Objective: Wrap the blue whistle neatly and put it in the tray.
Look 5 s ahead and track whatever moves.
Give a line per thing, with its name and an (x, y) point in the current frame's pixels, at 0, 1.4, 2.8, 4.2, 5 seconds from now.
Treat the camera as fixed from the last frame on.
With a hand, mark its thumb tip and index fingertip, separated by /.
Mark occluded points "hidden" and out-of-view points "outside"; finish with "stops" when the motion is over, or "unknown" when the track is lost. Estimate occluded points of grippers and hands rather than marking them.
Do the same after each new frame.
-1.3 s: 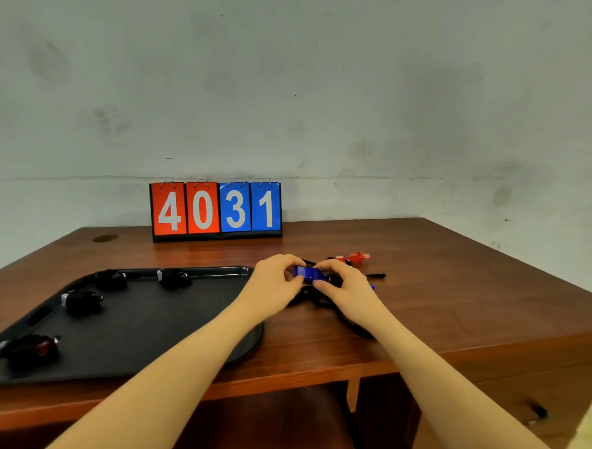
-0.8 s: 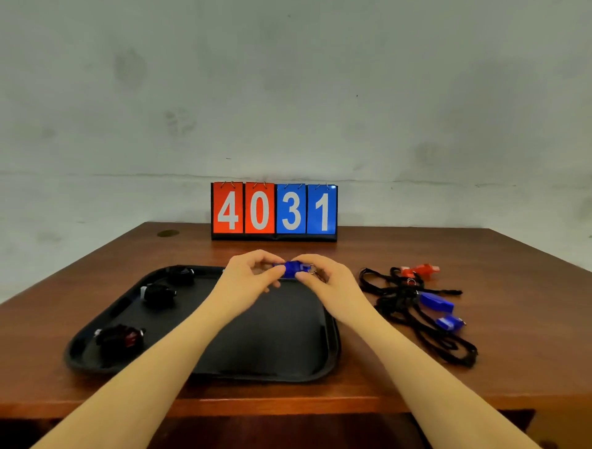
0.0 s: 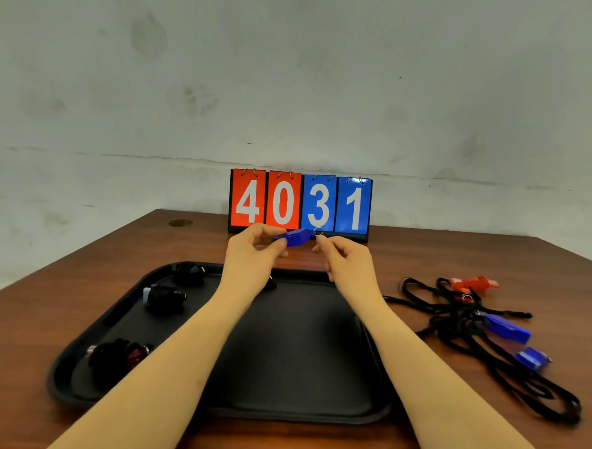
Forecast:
blue whistle with black lanyard: (296, 238) (300, 233) (321, 279) (310, 258) (311, 243)
left hand: (284, 237)/(286, 229) (290, 247)/(291, 235) (305, 274)/(308, 261) (293, 255)/(295, 245) (292, 250)/(291, 238)
right hand: (320, 236)/(312, 247) (333, 242)/(332, 242) (312, 251)/(311, 241) (311, 240)/(306, 234) (315, 248)/(309, 248)

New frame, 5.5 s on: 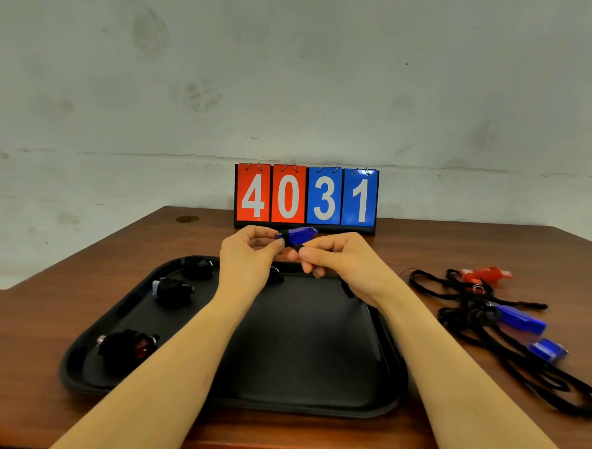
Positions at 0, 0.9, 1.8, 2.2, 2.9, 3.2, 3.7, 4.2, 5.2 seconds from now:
blue whistle with black lanyard: (298, 236) (319, 257) (303, 234) (293, 244) (315, 257) (322, 258) (307, 237) (292, 240) (315, 250)
left hand: (281, 238)/(280, 230) (301, 252)/(304, 242) (282, 235)/(281, 227) (279, 241)/(279, 233) (297, 253)/(300, 243) (303, 256)/(307, 246) (289, 238)/(290, 229) (276, 239)/(274, 232) (298, 249)/(299, 240)
right hand: (299, 250)/(292, 258) (321, 237)/(320, 227) (299, 253)/(295, 258) (307, 244)/(301, 243) (316, 235)/(313, 233) (325, 234)/(320, 230) (309, 248)/(304, 253) (301, 252)/(294, 253) (325, 233)/(324, 227)

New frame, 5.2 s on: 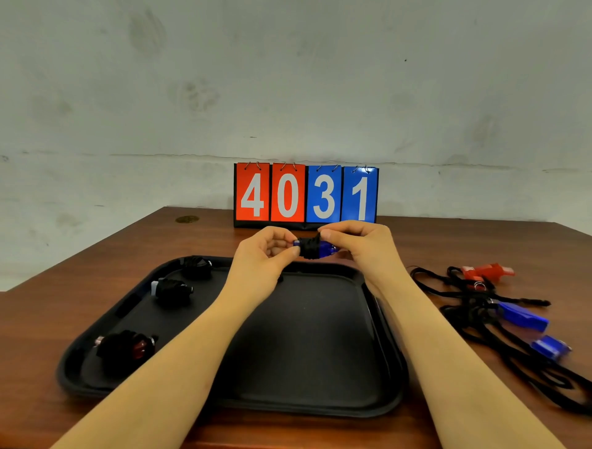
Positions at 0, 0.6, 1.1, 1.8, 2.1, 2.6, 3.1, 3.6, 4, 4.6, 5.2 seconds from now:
blue whistle with black lanyard: (314, 248) (300, 229) (306, 234) (299, 242) (296, 244) (292, 245) (293, 251) (292, 249) (287, 251) (287, 254) (297, 257)
left hand: (297, 248)/(298, 238) (283, 235)/(284, 225) (293, 229)/(291, 234) (306, 248)/(299, 230) (303, 249)/(303, 223) (303, 249)/(303, 228) (304, 255)/(305, 229) (301, 245)/(306, 239) (298, 245)/(299, 245) (298, 246)/(302, 246) (306, 251)/(316, 246)
right hand: (324, 231)/(323, 225) (315, 237)/(310, 223) (312, 236)/(309, 225) (313, 239)/(308, 234) (309, 239)/(314, 237) (309, 243)/(308, 235) (314, 243)/(307, 234) (308, 249)/(300, 243) (303, 252)/(299, 245) (304, 254)/(298, 248) (306, 264)/(311, 255)

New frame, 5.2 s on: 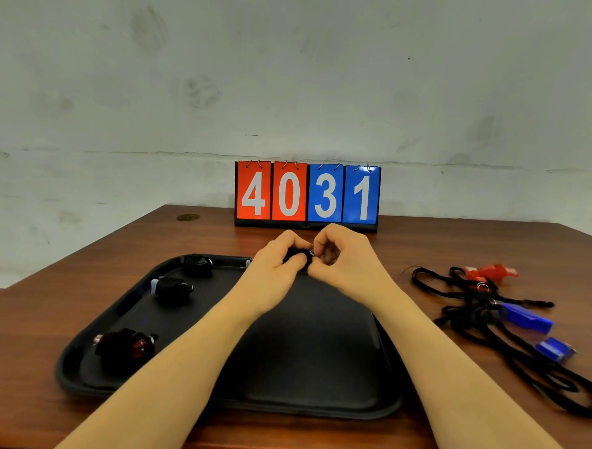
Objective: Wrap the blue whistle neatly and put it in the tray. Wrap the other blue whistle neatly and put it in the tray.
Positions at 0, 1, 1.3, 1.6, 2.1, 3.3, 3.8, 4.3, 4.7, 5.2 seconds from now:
blue whistle with black lanyard: (299, 256) (301, 255) (298, 251) (294, 247) (298, 249) (253, 288) (258, 296) (255, 301) stops
blue whistle with black lanyard: (554, 349) (554, 349) (554, 349) (554, 349) (554, 349) (554, 349) (554, 349) (554, 349) (538, 343) (520, 336)
left hand: (307, 250)/(317, 245) (309, 263)/(309, 237) (310, 256)/(299, 232) (307, 252)/(288, 225) (314, 252)/(300, 231) (256, 295)/(254, 264) (261, 308)/(255, 268) (331, 302)/(328, 290) (458, 330)/(457, 322) (540, 339)/(523, 318)
right hand: (308, 263)/(313, 254) (310, 261)/(314, 253) (313, 250)/(313, 244) (310, 244)/(302, 235) (314, 246)/(314, 243) (271, 287)/(268, 277) (276, 289)/(274, 272) (374, 290)/(362, 277) (524, 341)/(484, 323) (544, 351)/(518, 318)

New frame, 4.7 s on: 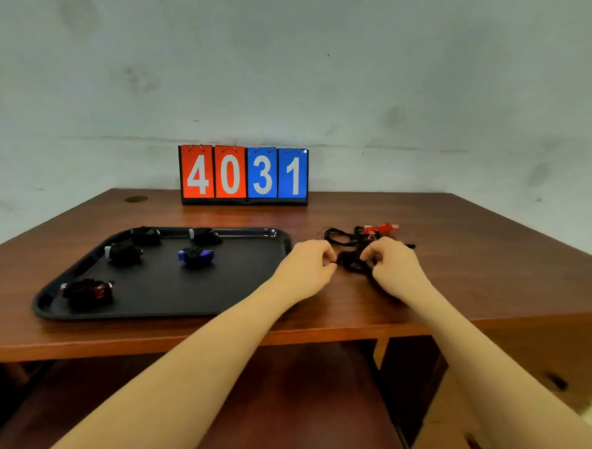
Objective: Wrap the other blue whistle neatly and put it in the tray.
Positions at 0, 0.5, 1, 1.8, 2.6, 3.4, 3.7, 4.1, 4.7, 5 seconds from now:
blue whistle with black lanyard: (394, 268) (384, 264) (341, 236) (218, 193) (218, 191) (223, 197) (230, 210) (244, 224) (232, 196) (228, 194)
left hand: (335, 260)/(337, 256) (386, 261)/(381, 251) (336, 227)/(335, 216) (204, 188)/(202, 179) (203, 192)/(204, 181) (211, 197)/(208, 191) (221, 209)/(221, 200) (229, 221)/(232, 212) (216, 203)/(216, 192) (213, 200)/(211, 192)
right hand: (379, 264)/(358, 256) (393, 271)/(383, 253) (344, 244)/(343, 217) (256, 192)/(243, 199) (270, 182)/(262, 172) (216, 209)/(213, 203) (225, 204)/(223, 201) (232, 201)/(228, 198) (229, 207)/(227, 207) (220, 209)/(217, 213)

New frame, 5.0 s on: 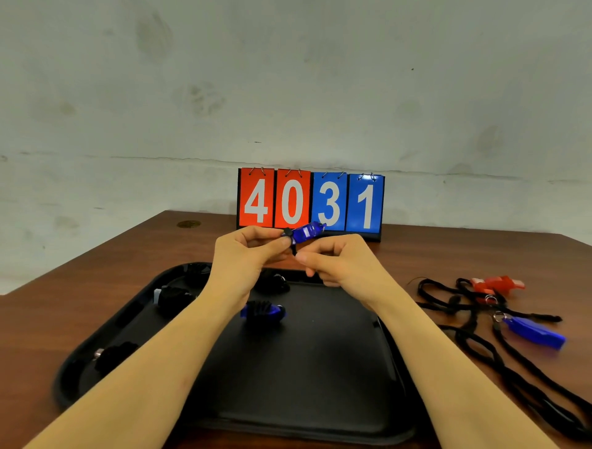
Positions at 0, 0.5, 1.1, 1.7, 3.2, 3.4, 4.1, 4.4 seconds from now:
blue whistle with black lanyard: (305, 232) (299, 244) (324, 268) (296, 234) (320, 257) (310, 239) (293, 245) (301, 253)
left hand: (286, 240)/(283, 229) (286, 244)/(288, 234) (304, 262)/(312, 250) (277, 239)/(277, 228) (299, 258)/(306, 244) (290, 244)/(292, 233) (277, 243)/(278, 235) (282, 249)/(287, 238)
right hand: (297, 253)/(292, 258) (312, 237)/(308, 233) (322, 236)/(321, 232) (295, 262)/(290, 266) (321, 242)/(319, 238) (312, 250)/(307, 251) (304, 254)/(296, 252) (313, 245)/(308, 240)

